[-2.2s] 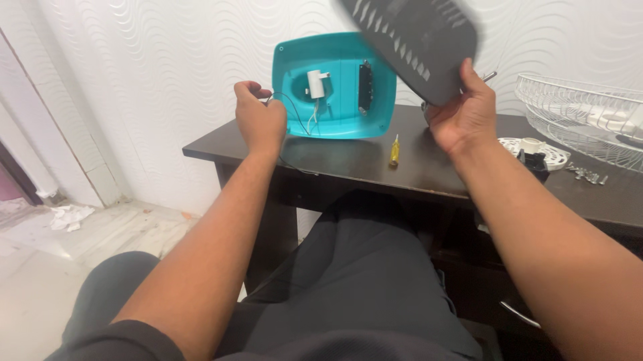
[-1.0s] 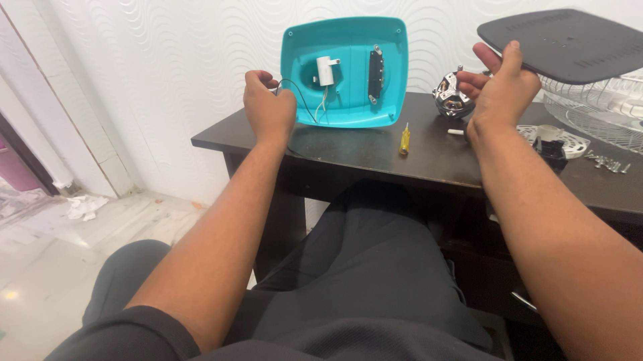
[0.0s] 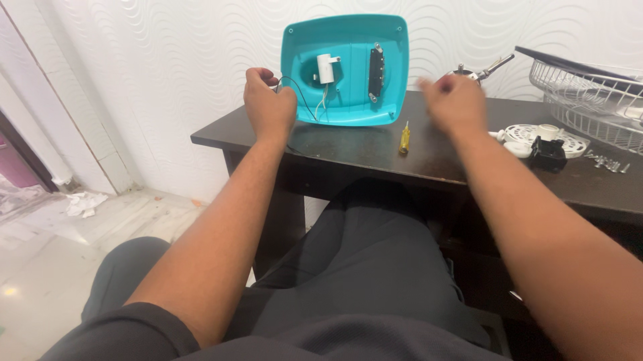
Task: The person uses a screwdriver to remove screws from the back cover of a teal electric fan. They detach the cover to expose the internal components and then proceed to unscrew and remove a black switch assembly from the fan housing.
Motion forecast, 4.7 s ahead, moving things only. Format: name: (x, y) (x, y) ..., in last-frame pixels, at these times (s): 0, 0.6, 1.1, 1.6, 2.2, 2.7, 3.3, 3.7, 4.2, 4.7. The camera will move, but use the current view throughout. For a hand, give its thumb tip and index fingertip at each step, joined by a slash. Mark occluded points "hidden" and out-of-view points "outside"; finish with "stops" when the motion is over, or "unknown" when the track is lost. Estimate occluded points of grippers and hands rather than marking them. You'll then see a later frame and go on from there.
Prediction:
teal fan base housing: (345, 70) (345, 70) (345, 70) (345, 70) (344, 65) (331, 62) (331, 66) (323, 63) stops
yellow screwdriver: (405, 138) (422, 101) (406, 97) (418, 44) (410, 40) (391, 88) (378, 91) (378, 91) (376, 98) (383, 95)
left hand: (282, 92)/(268, 77) (281, 86)/(275, 73) (329, 120)/(331, 118) (329, 121)/(330, 118) (318, 110)/(312, 112) (316, 101)/(310, 94) (322, 113)/(312, 95) (320, 109)/(310, 93) stops
right hand: (420, 82)/(436, 95) (422, 100)/(430, 105) (394, 97)/(407, 91) (404, 47)/(413, 59) (402, 45)/(405, 32) (378, 97)/(378, 98) (386, 94)/(379, 106) (383, 96)/(387, 91) (384, 99)/(381, 95) (379, 97)/(380, 92)

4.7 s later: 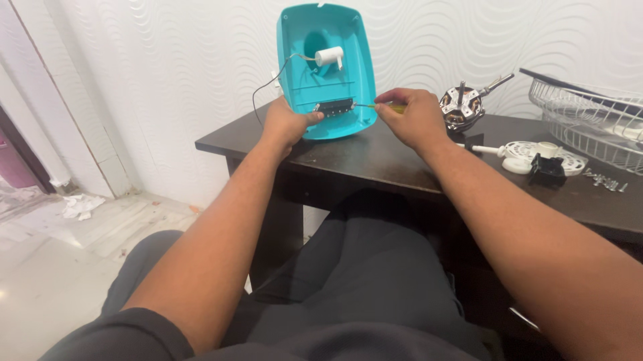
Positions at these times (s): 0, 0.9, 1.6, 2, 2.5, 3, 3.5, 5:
left hand: (321, 117)/(313, 101) (321, 118)/(315, 107) (314, 126)/(311, 96) (311, 126)/(310, 96) stops
right hand: (379, 107)/(380, 103) (381, 101)/(389, 101) (378, 108)/(385, 105) (373, 113)/(378, 104) (377, 104)/(385, 104) (379, 101)/(391, 108) (383, 94)/(386, 108) (373, 112)/(373, 106)

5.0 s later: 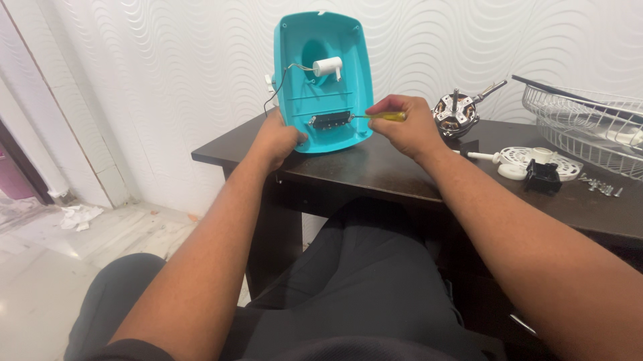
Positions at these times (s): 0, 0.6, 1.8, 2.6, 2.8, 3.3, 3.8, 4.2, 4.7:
yellow screwdriver: (384, 116) (386, 114) (387, 115) (383, 116) (388, 118) (388, 119) (415, 106) (381, 149) hidden
right hand: (369, 121)/(368, 115) (372, 113)/(376, 115) (370, 117)/(378, 114) (366, 122)/(372, 115) (368, 115)/(368, 123) (369, 119)/(376, 120) (391, 94)/(388, 109) (375, 136)/(406, 144) (486, 167)/(518, 146)

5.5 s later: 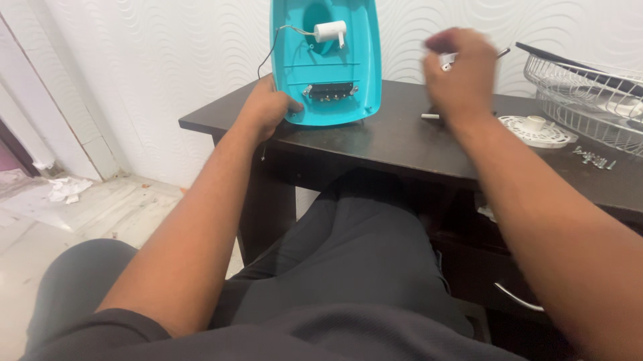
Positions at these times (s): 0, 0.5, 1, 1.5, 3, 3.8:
right hand: (432, 56)/(431, 49) (358, 93)/(370, 97) (360, 98)/(369, 100) (359, 97)/(369, 99) (359, 102)/(365, 101) (481, 112)/(485, 107)

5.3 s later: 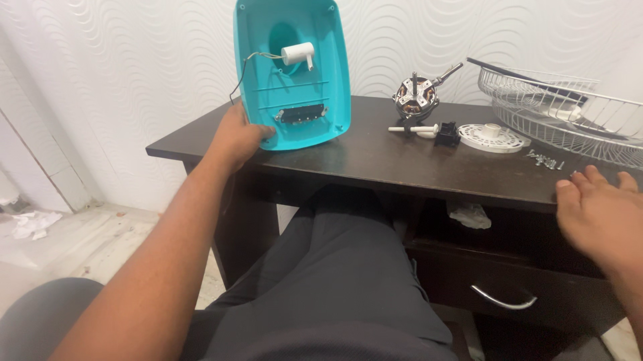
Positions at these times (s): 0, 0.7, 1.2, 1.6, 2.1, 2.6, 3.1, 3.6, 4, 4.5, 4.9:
teal fan base housing: (292, 73) (291, 72) (292, 72) (290, 72) (289, 72) (277, 62) (280, 68) stops
yellow screwdriver: hidden hidden hidden hidden hidden (336, 127) (336, 127) (337, 127) (345, 131) (345, 135) (353, 116)
right hand: (567, 187)/(578, 180) (546, 174)/(567, 169) (428, 129)/(421, 124) (380, 118)/(376, 113) (368, 139)/(367, 133) (356, 141)/(353, 123) (352, 134)/(350, 127) (349, 140)/(341, 130) (362, 129)/(368, 125) (357, 140)/(368, 136) (359, 121)/(370, 119)

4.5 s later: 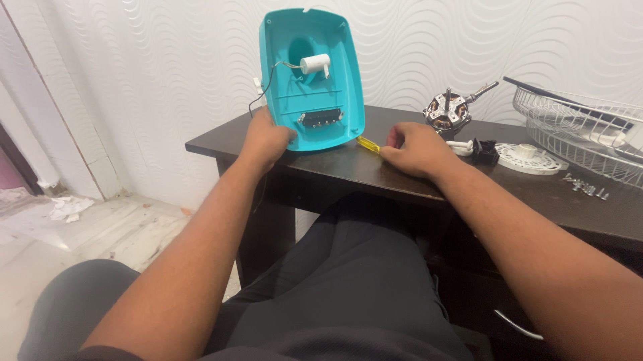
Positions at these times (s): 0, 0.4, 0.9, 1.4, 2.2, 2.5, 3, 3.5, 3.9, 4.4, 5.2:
yellow screwdriver: (372, 146) (381, 129) (390, 121) (346, 106) (338, 122) (340, 122) (338, 123) (337, 126) stops
left hand: (292, 134)/(292, 112) (293, 134)/(293, 113) (294, 133)/(293, 110) (307, 132)/(297, 102) (308, 128)/(301, 108) (308, 129)/(298, 109) (308, 128)/(295, 103) (301, 128)/(283, 98) (303, 129)/(282, 96) (295, 127)/(277, 98) (294, 129)/(282, 103)
right hand: (384, 152)/(395, 149) (387, 134)/(398, 133) (378, 121)/(384, 118) (343, 108)/(340, 100) (331, 118)/(333, 119) (331, 118)/(335, 121) (330, 118)/(332, 120) (326, 126)/(327, 119) (330, 122)/(333, 124) (327, 121)/(335, 130) (325, 127)/(328, 127)

